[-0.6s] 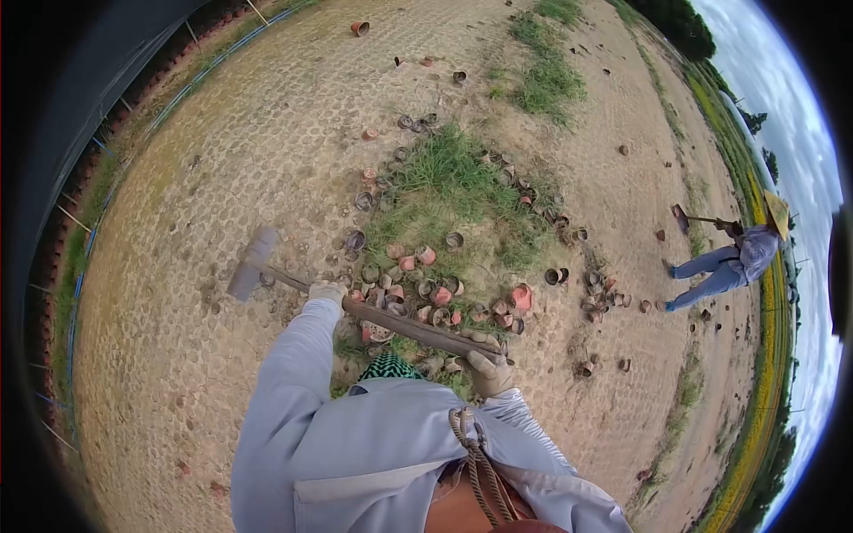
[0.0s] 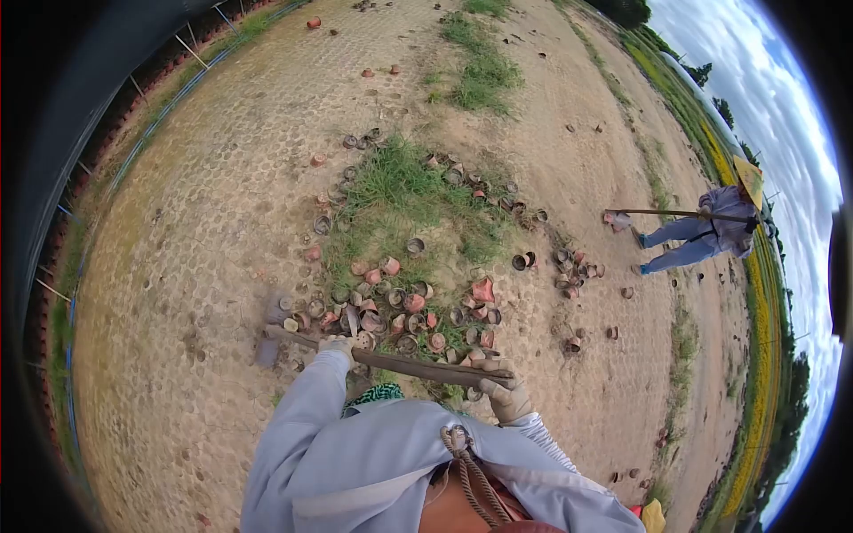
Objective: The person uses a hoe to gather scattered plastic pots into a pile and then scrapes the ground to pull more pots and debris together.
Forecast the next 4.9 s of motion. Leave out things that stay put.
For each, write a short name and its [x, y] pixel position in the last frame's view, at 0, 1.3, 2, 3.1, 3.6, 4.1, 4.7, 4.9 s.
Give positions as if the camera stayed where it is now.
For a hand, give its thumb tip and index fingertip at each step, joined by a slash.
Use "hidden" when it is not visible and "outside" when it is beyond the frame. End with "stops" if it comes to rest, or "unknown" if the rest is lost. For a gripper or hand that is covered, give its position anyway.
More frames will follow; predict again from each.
long wooden-handled hoe: [380, 360] [487, 383] [556, 390] [424, 461] [409, 502] outside outside outside
heap of red and black plastic pots: [397, 314] [443, 357] [491, 357] [455, 341] stops
small reddish plastic pot: hidden hidden hidden hidden hidden [371, 447] [405, 449] [405, 449]
left hand: [355, 364]/[354, 348] [493, 390]/[497, 370] [560, 401]/[562, 389] [413, 464]/[407, 453] [421, 494]/[418, 484] outside/[412, 523] outside outside
right hand: [489, 383]/[488, 364] [662, 371]/[654, 359] [692, 416]/[689, 406] [520, 443]/[505, 435] [531, 501]/[515, 482] outside outside outside

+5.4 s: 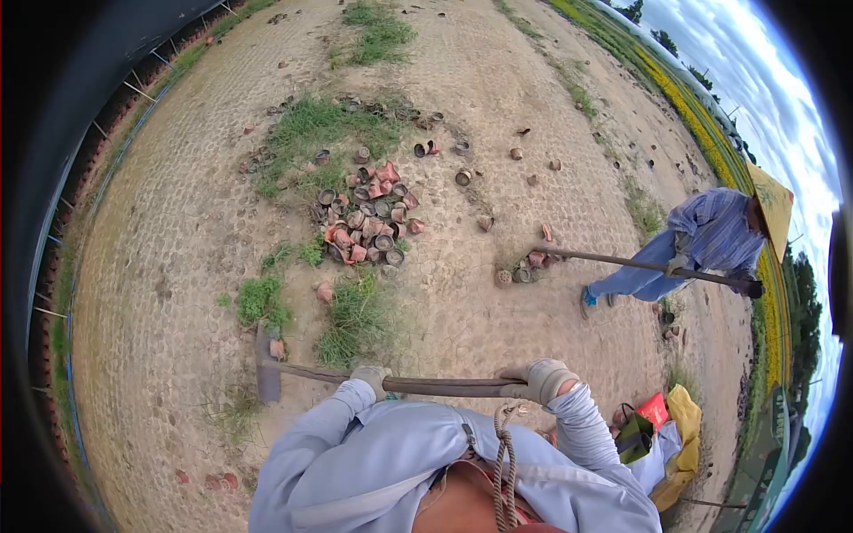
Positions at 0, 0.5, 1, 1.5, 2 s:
long wooden-handled hoe: [400, 385] [485, 400] [432, 419] [303, 466] [166, 516]
small faded pink plastic pot: [277, 349] [326, 291] stops
small reddish plastic pot: [324, 292] [405, 330] [374, 298] [374, 298] hidden
left hand: [387, 392]/[387, 379] [469, 406]/[470, 391] [412, 425]/[409, 407] [354, 470]/[351, 458] [190, 508]/[179, 498]
right hand: [503, 393]/[506, 378] [624, 417]/[622, 398] [535, 440]/[537, 420] [473, 459]/[462, 443] [184, 516]/[185, 507]

